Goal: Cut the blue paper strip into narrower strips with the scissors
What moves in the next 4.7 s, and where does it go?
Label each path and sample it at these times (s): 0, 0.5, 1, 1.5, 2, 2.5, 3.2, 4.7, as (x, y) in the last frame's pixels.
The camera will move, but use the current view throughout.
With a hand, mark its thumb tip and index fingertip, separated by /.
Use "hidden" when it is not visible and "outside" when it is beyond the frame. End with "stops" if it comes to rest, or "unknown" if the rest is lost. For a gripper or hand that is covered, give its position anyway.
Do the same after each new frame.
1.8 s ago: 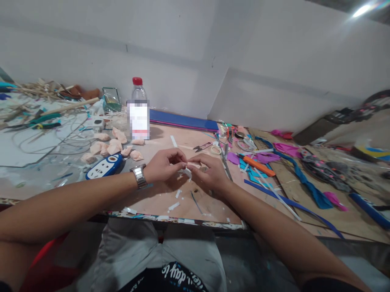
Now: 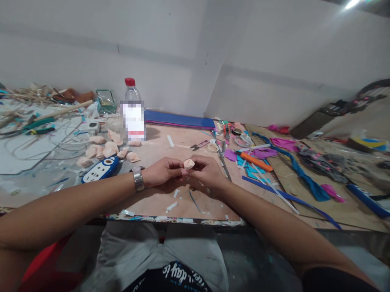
left hand: (191, 172)/(185, 177) (191, 172)/(185, 178) (191, 170)/(186, 177) (188, 168)/(188, 172) (189, 169)/(188, 176) (189, 170)/(189, 173) (188, 176)/(189, 179) (188, 180)/(189, 183)
right hand: (180, 172)/(185, 169) (184, 169)/(182, 170) (183, 169)/(182, 168) (183, 170)/(182, 166) (184, 168)/(179, 163) (182, 170)/(176, 164) (182, 160)/(179, 162) (206, 118)/(209, 116)

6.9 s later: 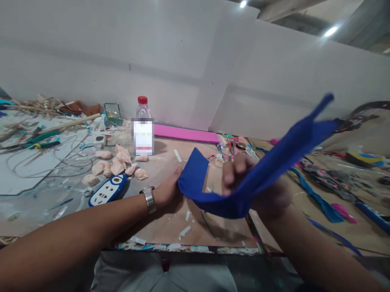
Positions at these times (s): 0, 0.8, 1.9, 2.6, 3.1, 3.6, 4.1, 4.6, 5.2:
wide blue paper strip: (235, 204) (187, 220) (184, 214) (190, 216) (192, 210) (198, 212) (210, 224) (207, 225) (210, 222)
left hand: (186, 166)/(198, 180) (194, 176)/(200, 174) (189, 172)/(186, 161) (200, 183)/(196, 189) (192, 174)/(194, 172) unknown
right hand: (254, 171)/(241, 172) (195, 179)/(194, 163) (203, 172)/(199, 162) (196, 180)/(196, 179) (197, 175)/(197, 161) (198, 174)/(202, 174) (197, 178)/(194, 170) (196, 177)/(197, 169) (197, 175)/(199, 178)

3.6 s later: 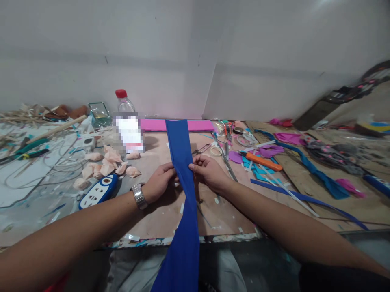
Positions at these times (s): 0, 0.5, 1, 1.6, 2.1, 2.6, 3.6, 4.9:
wide blue paper strip: (191, 203) (201, 214) (199, 215) (201, 213) (202, 213) (202, 212) (198, 212) (194, 202)
right hand: (188, 165)/(194, 164) (187, 170)/(185, 161) (187, 168)/(189, 160) (187, 166)/(191, 168) (185, 170)/(182, 157) (185, 170)/(178, 161) (195, 180)/(180, 165) (191, 164)/(188, 159)

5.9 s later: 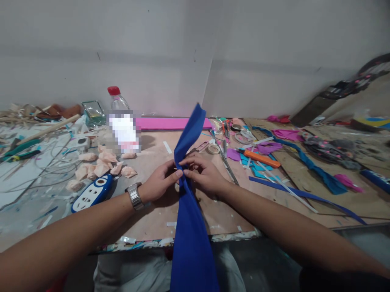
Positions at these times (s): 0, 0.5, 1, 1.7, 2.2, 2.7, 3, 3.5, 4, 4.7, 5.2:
wide blue paper strip: (188, 204) (189, 204) (193, 206) (194, 205) (197, 205) (190, 196) (184, 192) (180, 188) (181, 183) (177, 175) (183, 169)
left hand: (186, 171)/(187, 167) (188, 174)/(186, 172) (189, 178)/(189, 176) (186, 173)/(189, 168) (189, 180)/(189, 187) (180, 164)/(176, 157) (176, 170)/(174, 151) (171, 172)/(172, 146) (171, 162)/(166, 142) (173, 159)/(168, 144) (174, 166)/(169, 149)
right hand: (183, 170)/(181, 165) (184, 169)/(185, 159) (185, 167)/(185, 159) (183, 172)/(179, 169) (187, 168)/(180, 161) (206, 147)/(204, 135) (200, 149)/(201, 141) (203, 146)/(199, 144) (199, 152)/(191, 147) (192, 158)/(191, 142) (192, 155)/(192, 149)

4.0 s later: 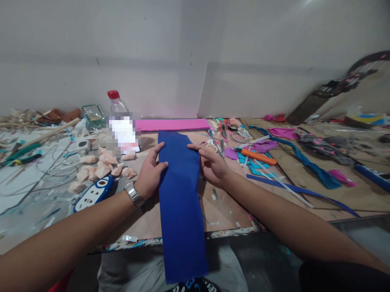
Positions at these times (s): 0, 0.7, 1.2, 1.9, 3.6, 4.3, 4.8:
wide blue paper strip: (180, 182) (177, 175) (182, 168) (180, 166) (175, 161) (171, 158) (171, 158)
pink-handled scissors: (199, 146) (199, 146) (199, 146) (199, 146) (204, 154) (203, 156) (201, 151)
left hand: (170, 162)/(165, 143) (172, 159)/(167, 144) (173, 165)/(168, 150) (168, 165)/(170, 152) (167, 161)/(163, 147) (184, 191)/(183, 166) (187, 195)/(190, 171)
right hand: (197, 151)/(189, 147) (190, 157)/(189, 142) (191, 155)/(191, 149) (191, 154)/(189, 148) (203, 160)/(199, 157) (201, 159)/(198, 154) (199, 153)/(195, 152)

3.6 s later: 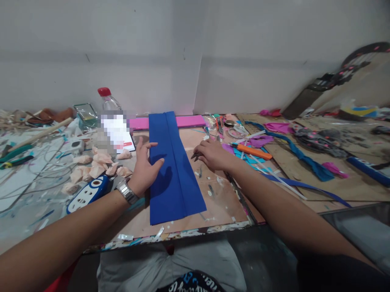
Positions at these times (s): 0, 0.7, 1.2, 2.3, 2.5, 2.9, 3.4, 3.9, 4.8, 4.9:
pink-handled scissors: (199, 151) (198, 152) (197, 147) (180, 154) (204, 205) (207, 249) (200, 256) (203, 253) (203, 244) (202, 244)
left hand: (162, 158)/(158, 145) (180, 188)/(179, 163) (183, 192)/(186, 167) (183, 205)/(193, 181) (180, 228)/(195, 186) (178, 223)/(195, 188) (179, 226)/(198, 194) (176, 221)/(168, 217) (174, 207)/(170, 208) (173, 206)/(169, 207)
right hand: (199, 157)/(195, 153) (197, 155)/(194, 151) (194, 150)/(191, 149) (173, 154)/(172, 152) (200, 191)/(191, 195) (202, 227)/(191, 233) (194, 238)/(191, 253) (198, 232)/(197, 249) (197, 241)/(194, 223) (196, 239)/(192, 222)

